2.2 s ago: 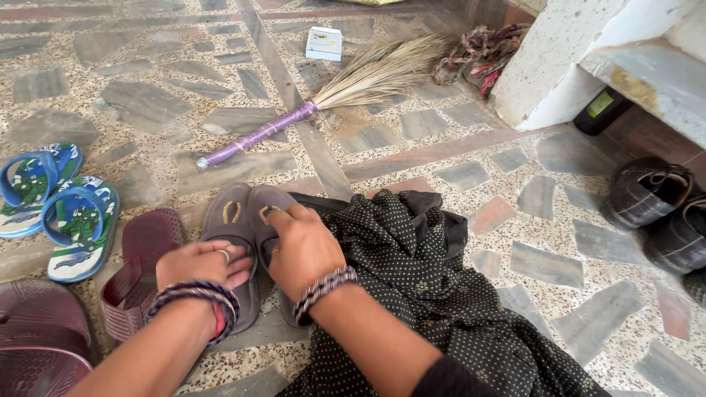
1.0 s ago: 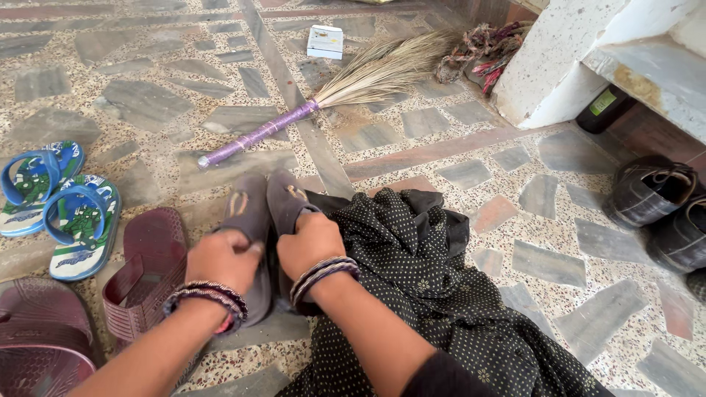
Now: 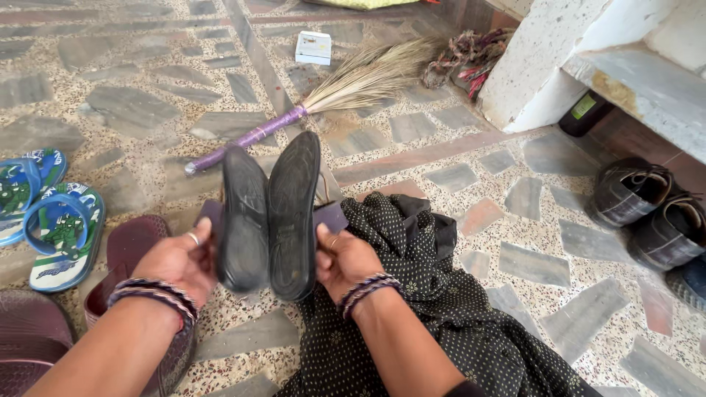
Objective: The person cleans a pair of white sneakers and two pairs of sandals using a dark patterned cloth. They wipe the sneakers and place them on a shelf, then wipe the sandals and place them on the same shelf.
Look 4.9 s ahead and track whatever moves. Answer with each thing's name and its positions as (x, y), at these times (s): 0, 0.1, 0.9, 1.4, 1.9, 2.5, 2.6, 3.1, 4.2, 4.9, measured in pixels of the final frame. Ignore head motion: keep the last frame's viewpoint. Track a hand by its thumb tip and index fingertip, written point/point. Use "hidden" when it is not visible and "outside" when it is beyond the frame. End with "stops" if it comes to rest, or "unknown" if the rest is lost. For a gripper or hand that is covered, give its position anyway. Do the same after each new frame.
grey-purple sandal with gold ornament: (242, 221) (239, 237) (231, 236) (237, 261) (234, 257) stops
grey-purple sandal with gold ornament: (296, 217) (299, 244) (302, 237) (287, 247) (284, 246) stops
left hand: (208, 227)/(211, 234) (213, 241)/(213, 250) (223, 230)/(211, 233) (263, 267)/(259, 264) (267, 261)/(257, 258) (270, 245)/(254, 252) (269, 244)/(254, 251) (229, 249)/(203, 235) (223, 243)/(200, 230) (251, 231)/(252, 242)
right hand: (320, 227)/(324, 240) (318, 238)/(320, 248) (310, 232)/(311, 241) (274, 264)/(285, 258) (275, 277)/(274, 266) (284, 249)/(287, 243) (272, 265)/(276, 256) (290, 237)/(300, 229) (251, 243)/(267, 243) (254, 244)/(264, 247)

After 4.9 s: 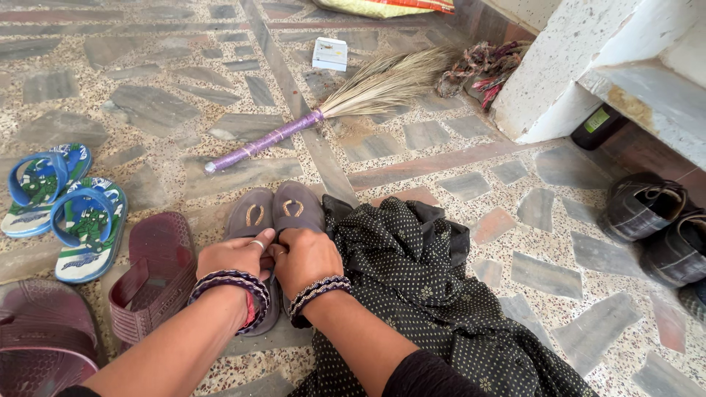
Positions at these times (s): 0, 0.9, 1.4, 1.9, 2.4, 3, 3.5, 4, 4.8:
grey-purple sandal with gold ornament: (250, 259) (289, 110) outside outside outside outside outside hidden hidden
grey-purple sandal with gold ornament: (299, 249) (357, 100) outside outside outside outside hidden hidden hidden
left hand: (270, 233)/(270, 244) (315, 74)/(309, 87) outside outside outside unknown
right hand: (273, 246)/(283, 250) (331, 90)/(334, 99) outside outside outside unknown

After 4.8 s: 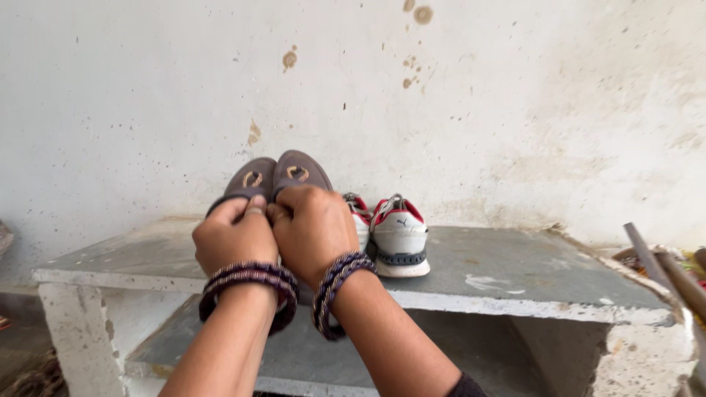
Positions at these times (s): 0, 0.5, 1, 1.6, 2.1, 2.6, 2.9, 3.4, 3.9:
grey-purple sandal with gold ornament: (245, 215) (335, 205) (423, 203) (473, 219) (468, 247) (477, 239) (470, 239) (464, 233) (460, 229)
grey-purple sandal with gold ornament: (301, 213) (384, 206) (475, 204) (521, 220) (498, 249) (513, 248) (510, 247) (505, 240) (498, 234)
left hand: (261, 200)/(263, 207) (349, 181)/(348, 190) (431, 180)/(436, 188) (483, 202)/(484, 196) (477, 232)/(478, 223) (484, 280)/(480, 259) (471, 276)/(472, 252) (469, 266)/(467, 248) (471, 258)/(470, 249)
right hand: (274, 207)/(277, 215) (363, 188)/(366, 201) (449, 186)/(449, 196) (504, 198)/(504, 201) (484, 228)/(486, 225) (505, 264)/(506, 254) (511, 280)/(491, 252) (514, 274)/(493, 248) (498, 266)/(497, 252)

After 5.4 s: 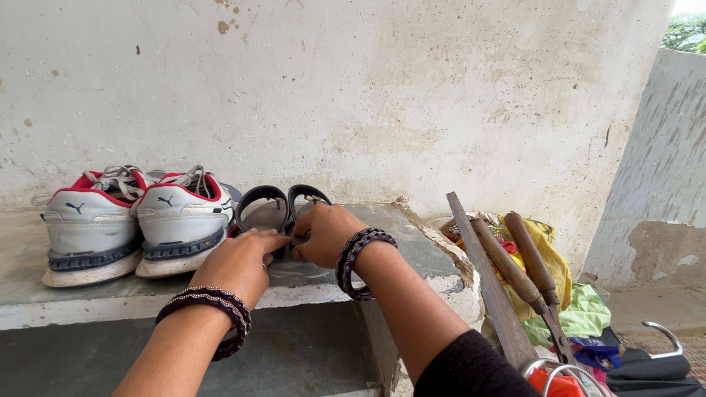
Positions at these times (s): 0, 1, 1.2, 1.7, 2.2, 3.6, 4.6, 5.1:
grey-purple sandal with gold ornament: (263, 218) (263, 212) (268, 211) (267, 215) (265, 215) (236, 235) hidden hidden
grey-purple sandal with gold ornament: (310, 216) (308, 211) (311, 210) (311, 214) (309, 215) (288, 241) hidden hidden
left hand: (257, 258)/(288, 238) (252, 247)/(270, 236) (261, 249)/(271, 241) (274, 272)/(281, 260) (287, 269)/(310, 246) (132, 271)/(145, 254) unknown
right hand: (296, 257)/(299, 238) (314, 238)/(292, 231) (317, 239)/(296, 230) (318, 238)/(308, 241) (322, 239)/(316, 231) (120, 242)/(102, 233) unknown

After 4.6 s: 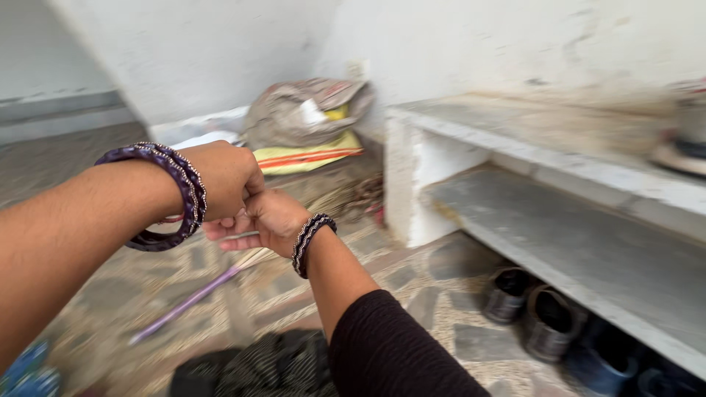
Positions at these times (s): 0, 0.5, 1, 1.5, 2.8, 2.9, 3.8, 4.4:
dark dotted cloth: (265, 369) (265, 369) (265, 369) (265, 369) (265, 369) (265, 369) (265, 369) outside
left hand: (235, 214)/(251, 207) (56, 324)/(69, 317) outside outside outside outside outside outside
right hand: (235, 216)/(215, 203) (78, 335)/(51, 332) outside outside outside outside outside/(91, 396) outside

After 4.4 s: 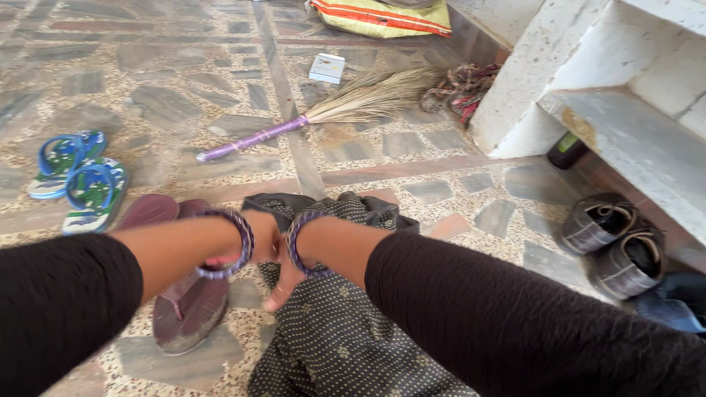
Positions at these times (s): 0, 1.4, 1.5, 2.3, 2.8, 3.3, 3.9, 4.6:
maroon flip-flop: (192, 281) (182, 289) (182, 283) (193, 278) (188, 276) (190, 270) stops
dark dotted cloth: (342, 303) (284, 278) (273, 276) (291, 268) (290, 276) (279, 278) stops
left hand: (276, 259)/(272, 252) (199, 235)/(186, 235) (183, 261)/(179, 254) (177, 291)/(183, 277) (174, 303)/(180, 274) (177, 300)/(179, 275) (172, 299)/(175, 278) (192, 296)/(182, 276)
right hand: (308, 286)/(300, 269) (226, 221)/(211, 200) (222, 218)/(212, 203) (231, 286)/(221, 274) (208, 322)/(206, 316) (224, 346)/(218, 336) (180, 356)/(176, 348) (215, 345)/(205, 341)

